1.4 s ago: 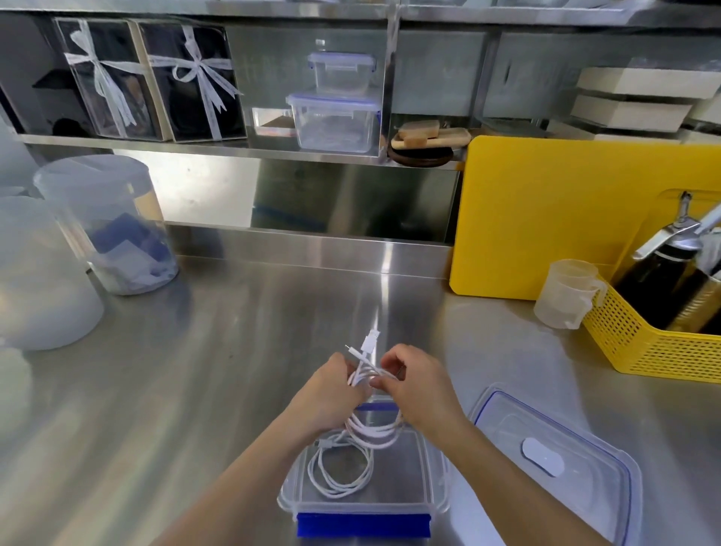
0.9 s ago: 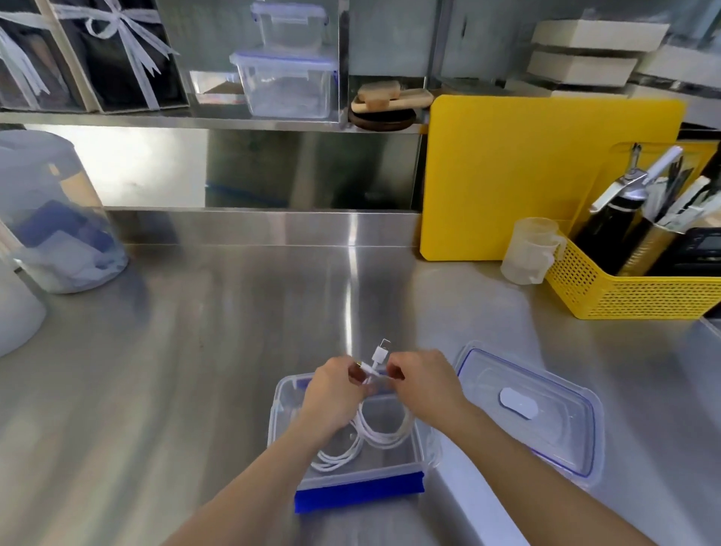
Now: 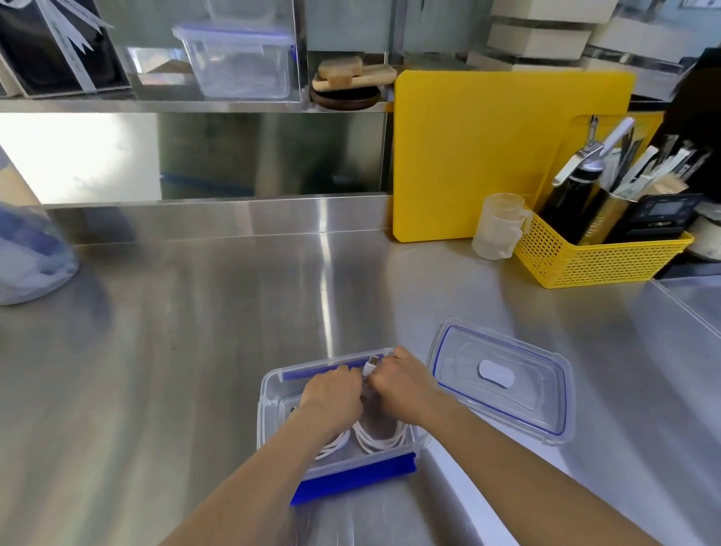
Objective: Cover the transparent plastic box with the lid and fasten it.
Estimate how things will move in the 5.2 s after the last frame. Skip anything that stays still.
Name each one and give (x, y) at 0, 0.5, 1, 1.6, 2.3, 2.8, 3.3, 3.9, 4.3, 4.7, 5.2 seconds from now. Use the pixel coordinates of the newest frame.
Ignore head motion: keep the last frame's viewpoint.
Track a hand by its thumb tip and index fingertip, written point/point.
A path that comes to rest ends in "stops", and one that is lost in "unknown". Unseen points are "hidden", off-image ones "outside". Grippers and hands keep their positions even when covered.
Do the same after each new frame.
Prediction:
white coiled data cable: (380, 429) (379, 411) stops
transparent lid with blue seal: (500, 377) (504, 378) (497, 376) (453, 311) (338, 393) (339, 401) (342, 400) stops
left hand: (354, 387)/(356, 374) (437, 318)/(417, 291) (450, 347)/(444, 350) (396, 281)/(399, 272) (286, 387)/(267, 362) (277, 393)/(282, 378) (275, 356)/(289, 378) (287, 363)/(297, 369) (282, 365)/(286, 353) (329, 379)/(317, 368) (347, 523)/(378, 434)
right hand: (375, 382)/(372, 381) (454, 343)/(457, 332) (536, 384)/(565, 389) (517, 317)/(504, 301) (370, 369)/(378, 336) (372, 372)/(388, 338) (392, 344)/(389, 355) (380, 339)/(373, 357) (382, 345)/(369, 341) (354, 344)/(356, 346) (358, 335)/(360, 344)

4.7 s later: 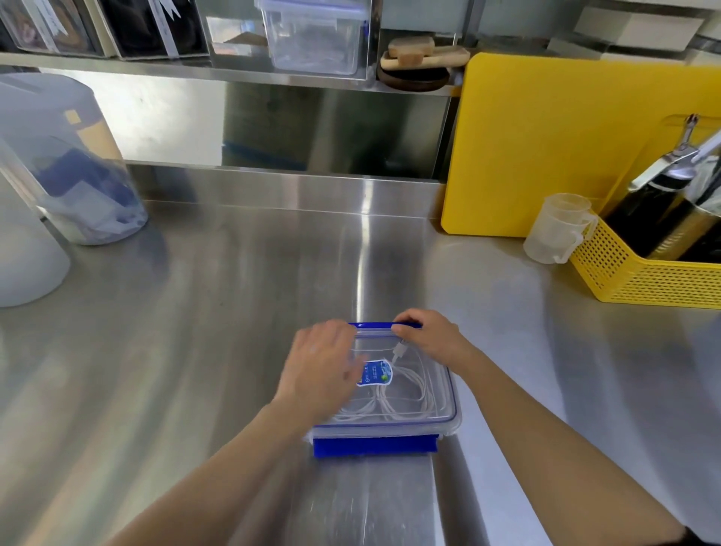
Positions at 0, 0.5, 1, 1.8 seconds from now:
left hand: (364, 353)/(353, 342) (363, 491)/(403, 415) (411, 448)/(404, 410) (426, 430)/(424, 399)
right hand: (391, 325)/(391, 327) (395, 318)/(396, 326) (380, 320)/(378, 327) (350, 331)/(358, 321)

